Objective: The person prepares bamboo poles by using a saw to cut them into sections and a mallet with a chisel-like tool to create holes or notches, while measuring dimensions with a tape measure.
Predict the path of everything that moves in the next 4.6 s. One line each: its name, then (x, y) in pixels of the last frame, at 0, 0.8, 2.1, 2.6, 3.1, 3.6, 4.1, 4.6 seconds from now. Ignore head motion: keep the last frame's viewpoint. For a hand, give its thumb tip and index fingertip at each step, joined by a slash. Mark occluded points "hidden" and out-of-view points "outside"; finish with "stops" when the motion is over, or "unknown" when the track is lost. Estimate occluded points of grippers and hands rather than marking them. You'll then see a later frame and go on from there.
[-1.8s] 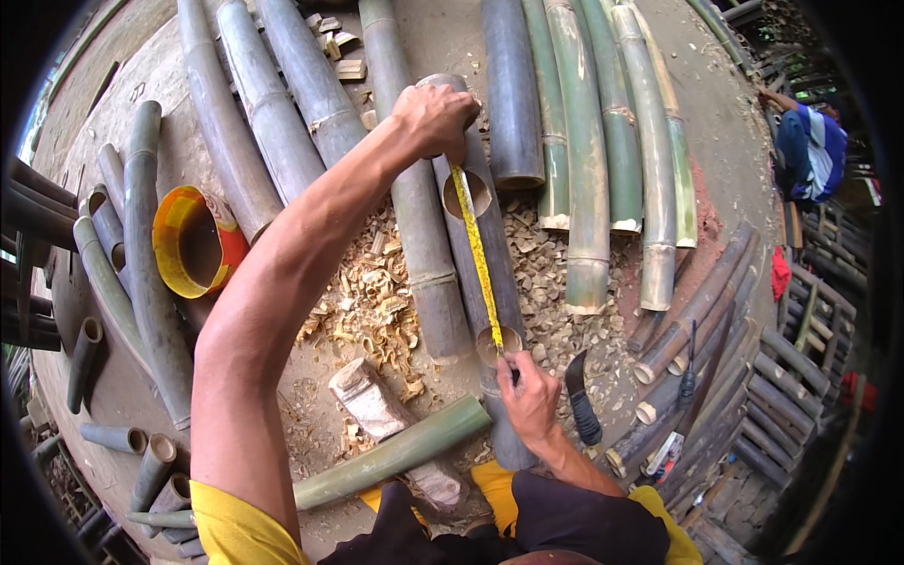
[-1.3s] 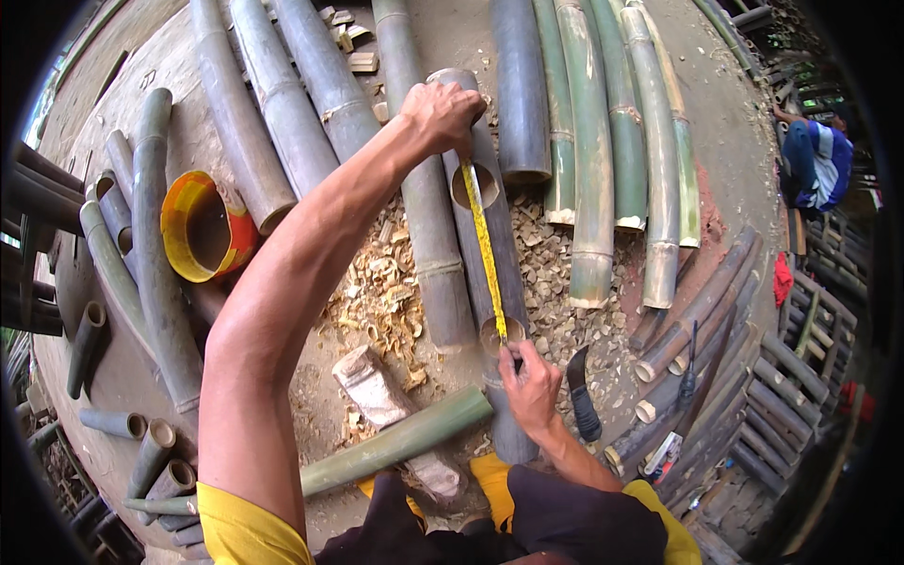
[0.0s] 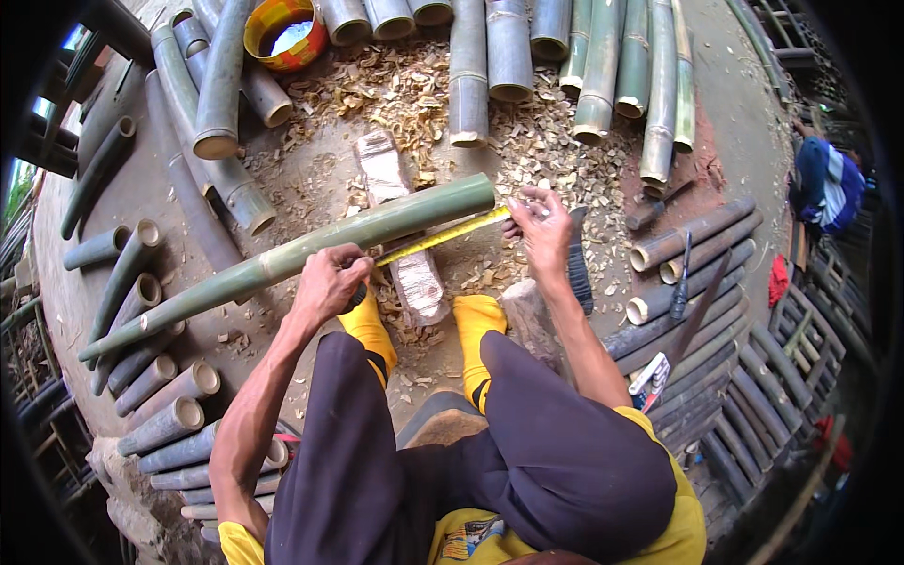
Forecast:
tape measure: (350, 280) (302, 258) (282, 263) (284, 262) (299, 278) (278, 338) stops
long green bamboo pole: (290, 258) (267, 264) (255, 268) (256, 267) (289, 250) (289, 250) (307, 250) (348, 237)
curved knife with black wrapped handle: (578, 266) (580, 259) (377, 215) (376, 207) (613, 175) (609, 235) (614, 242) (614, 242)
left hand: (365, 263)/(358, 276) (323, 247)/(303, 240) (310, 256)/(288, 244) (311, 257)/(290, 245) (323, 273)/(306, 267) (283, 333)/(277, 336) (290, 268)/(282, 239) (345, 242)/(341, 219)
right hand: (513, 200)/(518, 193) (577, 252)/(587, 227) (380, 226)/(391, 211) (377, 214)/(389, 204) (609, 173)/(631, 146) (594, 223)/(617, 207) (409, 300)/(442, 247) (404, 313)/(439, 252)

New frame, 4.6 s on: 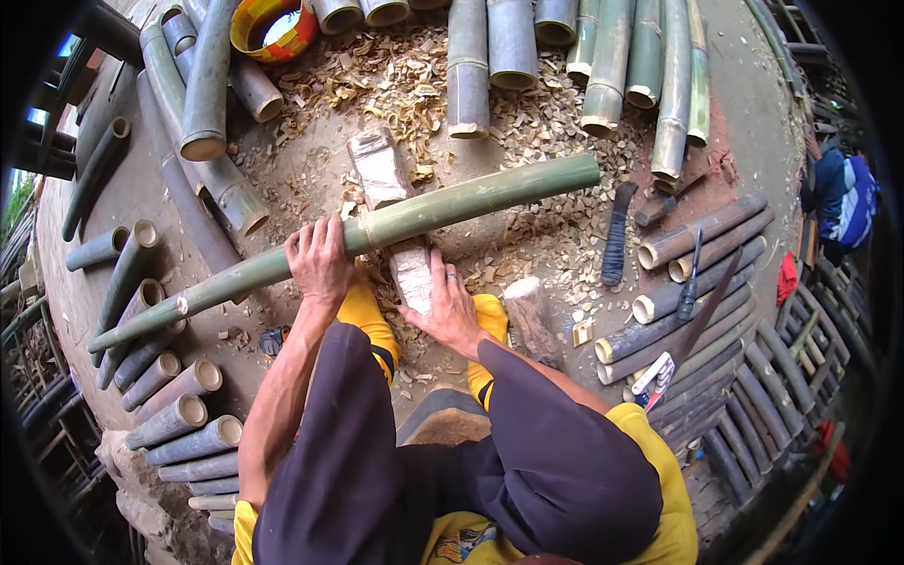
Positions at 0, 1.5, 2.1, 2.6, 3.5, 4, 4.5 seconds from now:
tape measure: (273, 340) hidden (481, 316) (360, 249) (366, 244) (383, 260) (378, 350)
left hand: (342, 241)/(336, 219) (281, 342)/(270, 329) (465, 301)/(459, 255) (365, 235)/(324, 232) (363, 235)/(326, 224) (382, 247)/(364, 238) (384, 323)/(378, 331)
right hand: (404, 311)/(439, 247) (639, 373)/(651, 357) (461, 278)/(460, 260) (599, 163)/(601, 158) (594, 165)/(594, 158) (624, 178)/(629, 169) (632, 374)/(652, 355)

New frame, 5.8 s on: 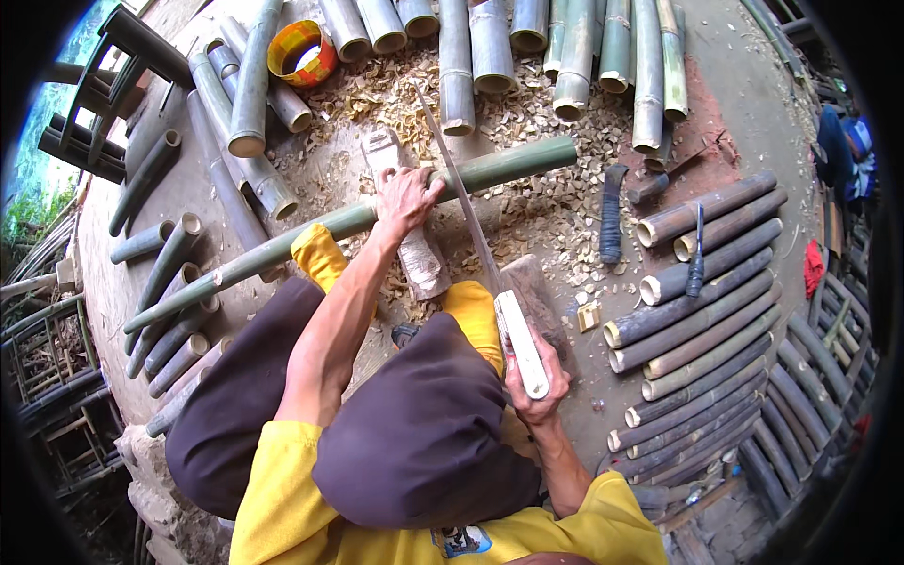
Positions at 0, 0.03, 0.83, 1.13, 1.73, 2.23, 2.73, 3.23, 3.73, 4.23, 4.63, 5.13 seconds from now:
hand saw with white handle: (492, 268) (491, 269) (484, 245) (480, 261) (490, 284) (505, 330) (499, 313) (489, 269) (473, 225) (467, 220) (471, 213) (459, 219)
left hand: (442, 182)/(429, 176) (442, 182)/(429, 178) (451, 185)/(435, 180) (441, 206)/(430, 180) (428, 206)/(427, 190) (426, 205)/(424, 187) (430, 205)/(428, 185) (437, 203)/(431, 183) (438, 202)/(433, 181) (433, 206)/(429, 183) stops
right hand: (513, 364)/(532, 332) (513, 368)/(532, 336) (504, 346)/(514, 326) (506, 356)/(513, 334) (516, 373)/(522, 353) (528, 415)/(532, 396) (521, 398)/(527, 381) (507, 353)/(514, 331) (494, 315)/(502, 297) (493, 321)/(501, 301) (491, 311)/(498, 305) (486, 316)/(492, 291)

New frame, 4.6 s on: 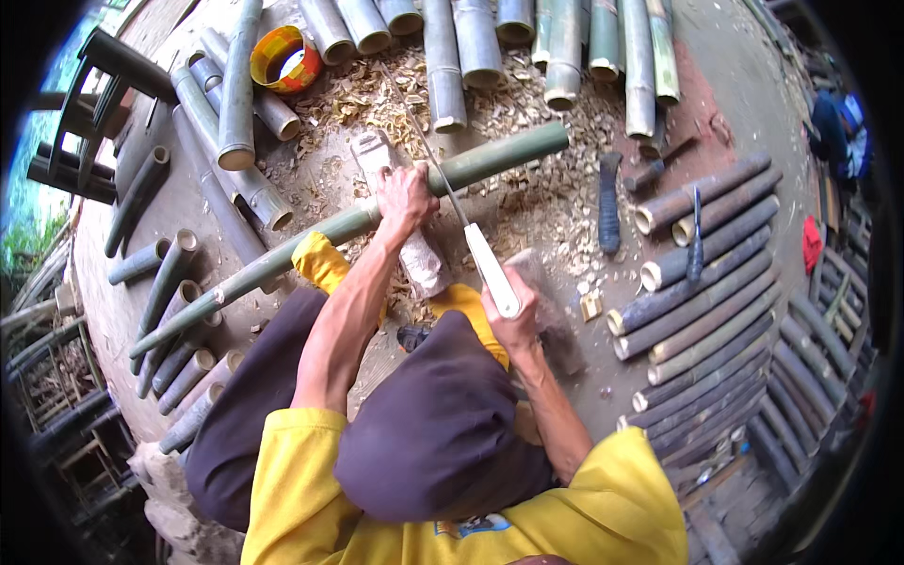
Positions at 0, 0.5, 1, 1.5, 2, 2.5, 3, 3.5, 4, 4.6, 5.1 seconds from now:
long green bamboo pole: (342, 226) (344, 226) (336, 231) (335, 231) (279, 259) (285, 256) (296, 256) (289, 258) (311, 252) (304, 257) (281, 266)
hand saw with white handle: (460, 210) (448, 218) (480, 270) (493, 298) (456, 223) (748, 285) (717, 312) stops
straight broad-bladed machete: (660, 165) (660, 165) (660, 165) (660, 165) (660, 165) (660, 165) (660, 165) (676, 174) (512, 299) (655, 162) (652, 165)
left hand: (420, 202)/(415, 182) (414, 205)/(409, 185) (417, 203)/(413, 186) (412, 205)/(409, 189) (411, 204)/(408, 185) (418, 209)/(415, 178) (375, 233)/(368, 183) (339, 249)/(334, 216) (371, 242)/(362, 207) (340, 256)/(334, 225) (333, 256)/(326, 220)
right hand: (489, 307)/(496, 300) (485, 312)/(489, 287) (510, 351)/(514, 335) (523, 379)/(526, 364) (488, 301)/(493, 291) (712, 348)/(722, 347) (637, 264)/(654, 242) (643, 176)/(654, 179) (528, 359)/(543, 328) (618, 174)/(640, 186) (537, 196)/(524, 159)

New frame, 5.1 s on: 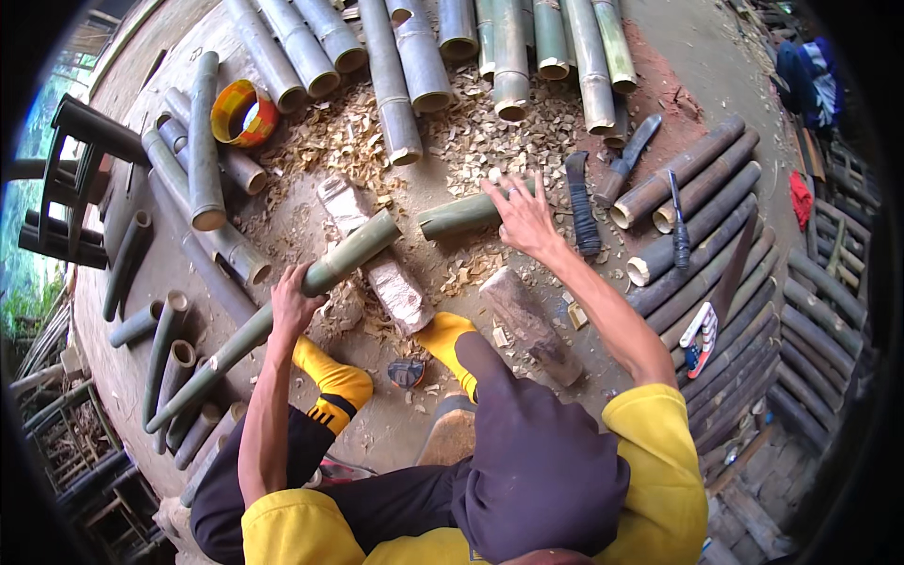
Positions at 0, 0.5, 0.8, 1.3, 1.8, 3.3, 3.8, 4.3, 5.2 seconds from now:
tape measure: (407, 373) (407, 373) (407, 373) (407, 373) (407, 373) (311, 309) (317, 305) (324, 309) (327, 312)
long green bamboo pole: (271, 315) (272, 316) (264, 326) (296, 300) (299, 295) (306, 294) (293, 299) stops
short green bamboo section: (476, 210) (472, 100) (433, 13) stops
curved knife with black wrapped handle: (582, 205) (582, 205) (582, 205) (582, 205) (582, 205) (582, 205) (584, 198) (409, 234) (385, 239)
left hand: (320, 299)/(308, 264) (327, 301)/(314, 266) (296, 318)/(280, 289) (334, 292)/(322, 258) (337, 285)/(324, 258) (319, 299)/(300, 294) (316, 288)/(299, 282) stops
right hand: (513, 212)/(493, 176) (457, 125)/(487, 94) (415, 265)/(429, 233) (403, 328)/(415, 276) (399, 327)/(411, 288) (467, 200)/(467, 196) (583, 215)/(598, 188) (416, 240)/(422, 230) (387, 247)/(398, 228)

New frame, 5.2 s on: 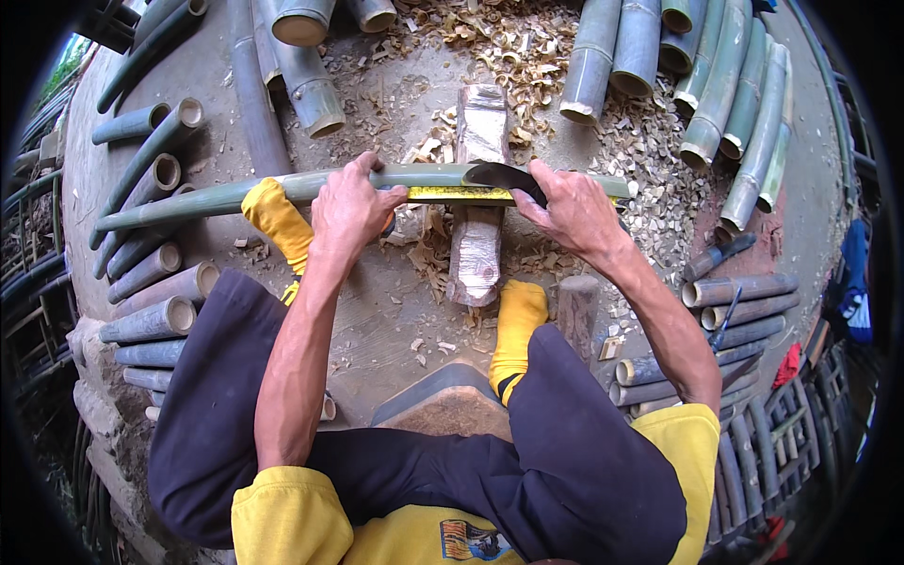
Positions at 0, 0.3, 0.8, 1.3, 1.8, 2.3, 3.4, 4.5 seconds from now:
tape measure: (386, 212) (387, 211) (380, 211) (407, 256) (383, 280) (414, 280) stops
long green bamboo pole: (359, 184) (361, 183) (359, 182) (370, 182) (370, 182) (407, 168) (454, 180) (430, 164)
curved knife with black wrapped handle: (531, 188) (532, 188) (533, 146) (679, 261) (668, 260) stops
pale worn wooden support block: (479, 198) (479, 198) (479, 198) (479, 198) (479, 198) (480, 179) (507, 193) (507, 193)
left hand: (401, 190)/(376, 168) (402, 191)/(376, 168) (401, 192)/(375, 169) (437, 240)/(420, 239) (399, 264)/(385, 244) (427, 181)/(434, 146) (445, 195)/(459, 161) (509, 179)/(519, 138)
right hand: (520, 194)/(542, 183) (518, 195)/(540, 183) (538, 144)/(557, 138) (681, 248)/(705, 237) (607, 255)/(626, 240) (458, 266)/(512, 215) (586, 97)/(601, 77) (650, 414)/(665, 412)

